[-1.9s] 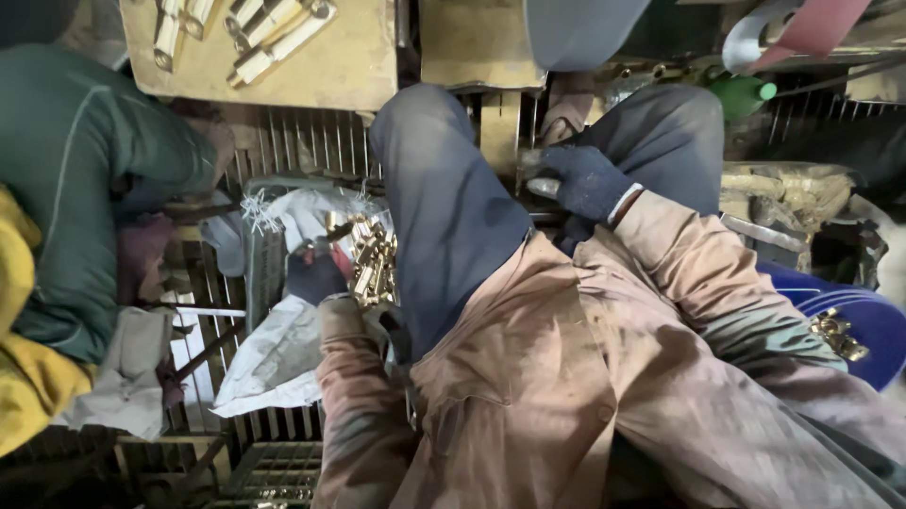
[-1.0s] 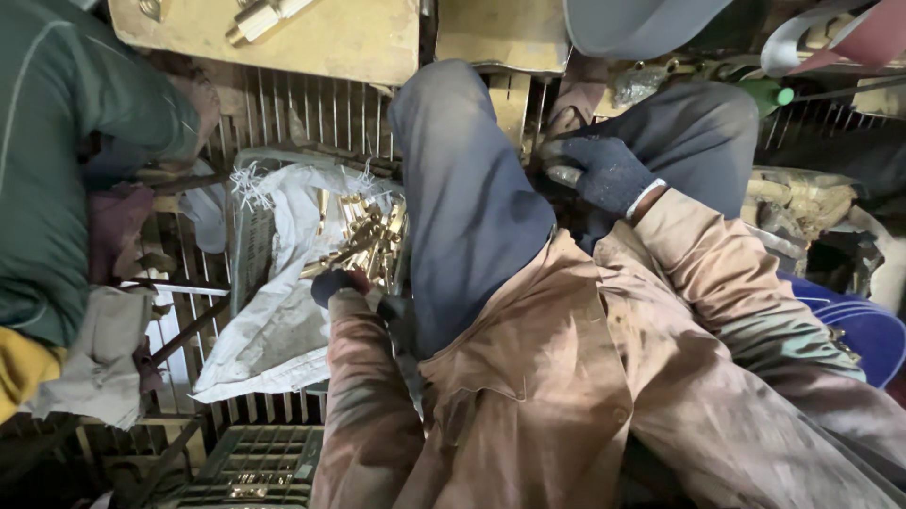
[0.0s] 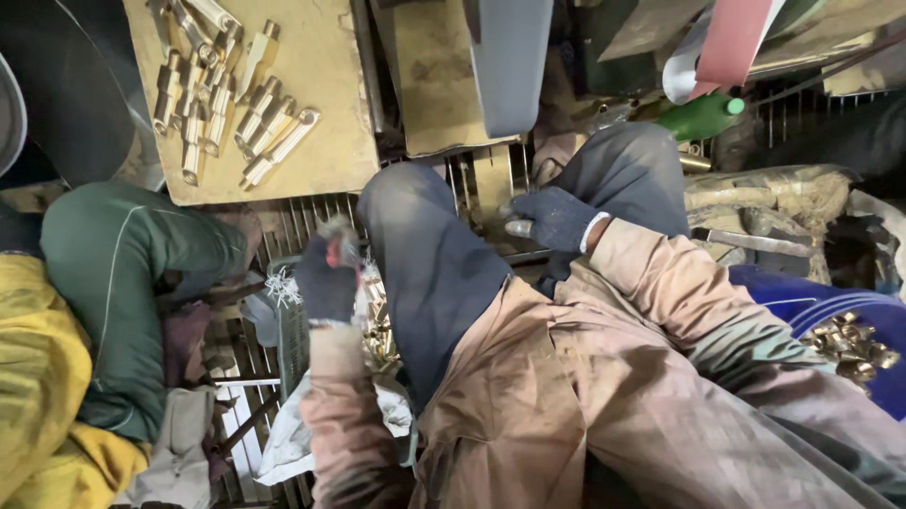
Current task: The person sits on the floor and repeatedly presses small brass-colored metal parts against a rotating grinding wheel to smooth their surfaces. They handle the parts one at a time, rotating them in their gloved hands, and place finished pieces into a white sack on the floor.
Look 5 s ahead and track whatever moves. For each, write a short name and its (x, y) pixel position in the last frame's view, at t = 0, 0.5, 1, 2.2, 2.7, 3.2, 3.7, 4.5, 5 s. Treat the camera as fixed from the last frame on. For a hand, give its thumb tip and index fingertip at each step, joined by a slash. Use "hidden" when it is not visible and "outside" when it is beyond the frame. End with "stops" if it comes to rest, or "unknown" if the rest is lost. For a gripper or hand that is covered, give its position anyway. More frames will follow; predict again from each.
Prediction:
brass hexagonal fitting: (272, 126) (278, 120) (279, 124) (344, 193) (521, 219) (526, 177) (509, 149) (508, 141) (510, 151)
left hand: (344, 251)/(338, 235) (292, 109)/(267, 100) (297, 108)/(261, 99) (263, 212)/(296, 191) (460, 229)/(464, 207) (462, 199)/(466, 185) (464, 164)/(466, 154) (466, 157)/(471, 151) (461, 175)/(464, 169)
right hand: (509, 227)/(506, 212) (508, 229)/(507, 217) (505, 230)/(503, 216) (500, 229)/(497, 213) (561, 230)/(541, 197) (566, 185)/(556, 150) (552, 135)/(545, 124) (549, 116)/(544, 118) (558, 140)/(550, 122)

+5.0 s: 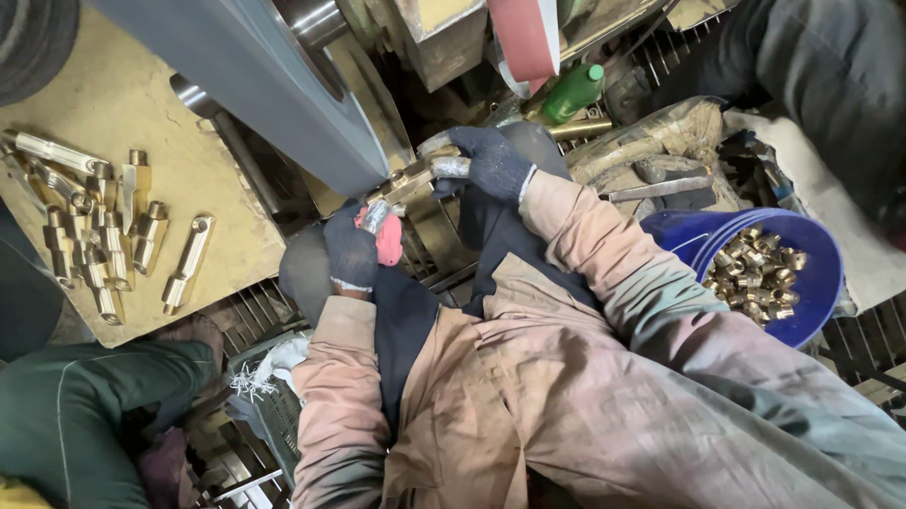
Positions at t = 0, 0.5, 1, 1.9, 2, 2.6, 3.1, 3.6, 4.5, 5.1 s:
brass hexagonal fitting: (409, 184) (408, 181) (400, 189) (378, 200) (376, 199) (376, 198) (370, 202) (416, 235) (449, 296) (407, 215)
left hand: (374, 220)/(376, 213) (386, 211)/(387, 204) (404, 207)/(404, 199) (376, 243)/(368, 229) (367, 231)/(363, 217) (353, 220)/(351, 203) (367, 213)/(360, 211) (336, 259)/(346, 245) (385, 290)/(388, 269) (365, 250)/(372, 238)
right hand: (437, 166)/(424, 151) (431, 162)/(426, 157) (406, 185)/(429, 176) (403, 196)/(398, 181) (403, 186)/(397, 179) (402, 168)/(392, 173) (390, 172)/(383, 180) (447, 226)/(434, 196) (458, 280)/(440, 288) (438, 218)/(416, 193)

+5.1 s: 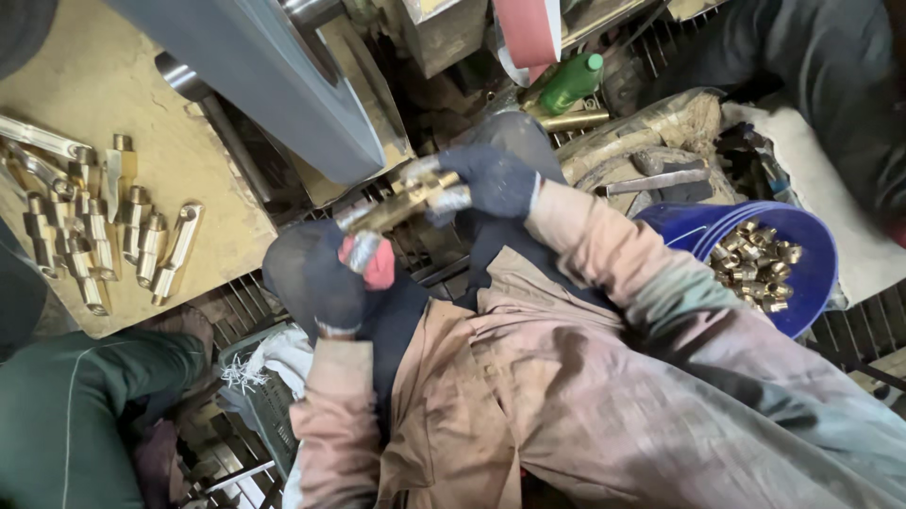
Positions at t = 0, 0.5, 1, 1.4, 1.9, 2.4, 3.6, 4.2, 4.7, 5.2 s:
brass hexagonal fitting: (403, 205) (388, 175) (391, 176) (387, 179) (373, 232) (353, 200) (394, 236) (421, 267) (418, 263) (384, 181)
left hand: (360, 241)/(367, 229) (357, 204)/(365, 195) (380, 193)/(386, 185) (392, 194)/(398, 186) (326, 252)/(325, 237) (310, 220)/(307, 207) (386, 270)/(375, 266) (401, 293)/(376, 262) (381, 279)/(369, 266) (340, 202)/(351, 222)
right hand: (435, 208)/(413, 182) (405, 172)/(392, 153) (397, 184)/(398, 150) (397, 193)/(405, 160) (416, 229)/(394, 203) (383, 182)/(380, 189) (425, 210)/(402, 199) (460, 270)/(430, 229) (451, 267)/(425, 231) (411, 172)/(401, 157)

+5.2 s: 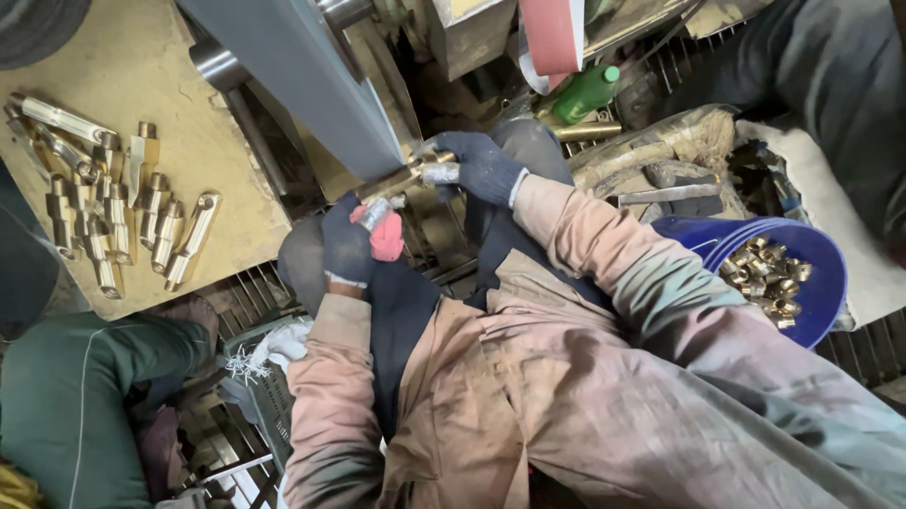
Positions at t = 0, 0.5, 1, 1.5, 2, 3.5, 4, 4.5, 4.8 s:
brass hexagonal fitting: (399, 180) (400, 174) (417, 187) (433, 189) (436, 191) (431, 193) (432, 175) (422, 174) (410, 175)
left hand: (354, 198)/(364, 219) (360, 198)/(377, 215) (370, 195)/(386, 223) (398, 198)/(392, 179) (406, 203)/(389, 176) (387, 202)/(403, 205) (394, 191)/(405, 185) (392, 187)/(399, 182) (397, 200)/(400, 195)
right hand: (427, 172)/(417, 157) (418, 159)/(416, 156) (448, 186)/(438, 170) (459, 205)/(442, 181) (461, 213)/(443, 180) (453, 210)/(442, 179) (449, 196)/(446, 163) (433, 182)/(431, 155) (417, 178)/(415, 155)

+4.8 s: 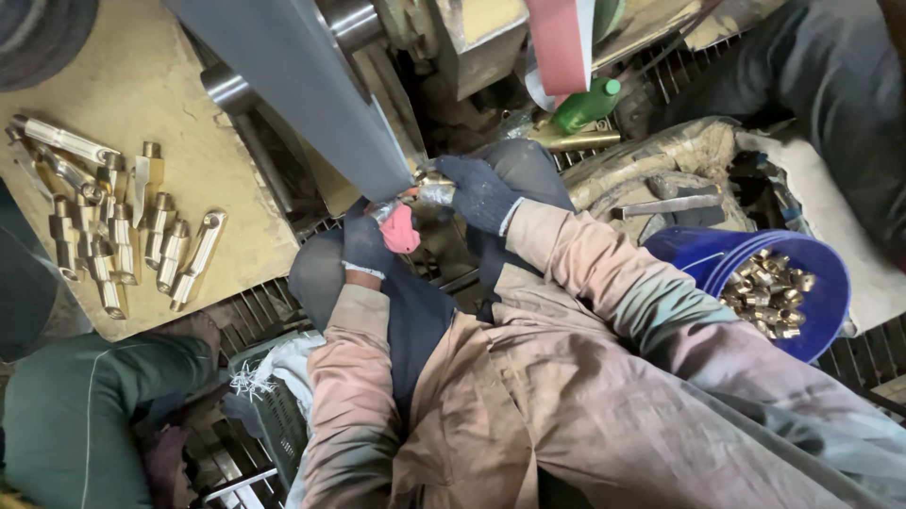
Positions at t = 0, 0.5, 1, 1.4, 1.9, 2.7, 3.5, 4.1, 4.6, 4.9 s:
brass hexagonal fitting: (415, 189) (424, 188) (432, 187) (414, 189) (423, 187) (419, 187) (473, 256) (480, 280) (443, 205) (428, 188)
left hand: (402, 214)/(405, 208) (420, 219)/(416, 209) (425, 218)/(419, 205) (408, 214)/(402, 203) (420, 219)/(412, 209) (418, 222)/(408, 215) (425, 269)/(430, 259) (391, 285)/(396, 272) (396, 226)/(404, 221) (395, 212)/(403, 207)
right hand: (424, 194)/(420, 171) (435, 190)/(432, 169) (447, 187)/(446, 167) (425, 183)/(424, 178) (438, 182)/(437, 174) (433, 181)/(434, 171) (507, 284)/(489, 240) (514, 303)/(494, 253) (471, 223)/(458, 185) (442, 193)/(434, 162)

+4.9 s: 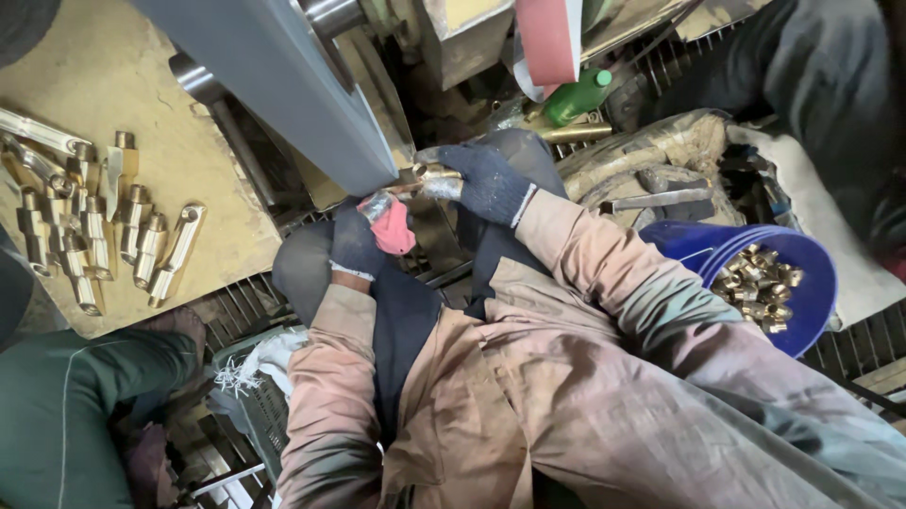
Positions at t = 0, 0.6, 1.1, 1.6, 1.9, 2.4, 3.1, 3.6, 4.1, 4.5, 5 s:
brass hexagonal fitting: (415, 181) (415, 180) (421, 180) (413, 183) (419, 214) (399, 208) (401, 212) (428, 267) (418, 283) (424, 281) (416, 289)
left hand: (381, 205)/(389, 200) (384, 205)/(395, 200) (388, 203)/(401, 199) (376, 205)/(391, 202) (375, 215)/(391, 212) (380, 216)/(383, 201) (387, 212)/(381, 198) (429, 291)/(410, 273) (386, 302)/(379, 272) (377, 299)/(371, 271) (377, 303)/(376, 275)
right hand: (428, 186)/(420, 154) (430, 182)/(426, 156) (442, 181)/(440, 160) (428, 190)/(430, 169) (450, 250)/(449, 223) (415, 248)/(416, 222) (414, 250)/(408, 233) (436, 275)/(419, 260) (445, 309)/(425, 267) (448, 304)/(431, 254) (441, 302)/(421, 260)

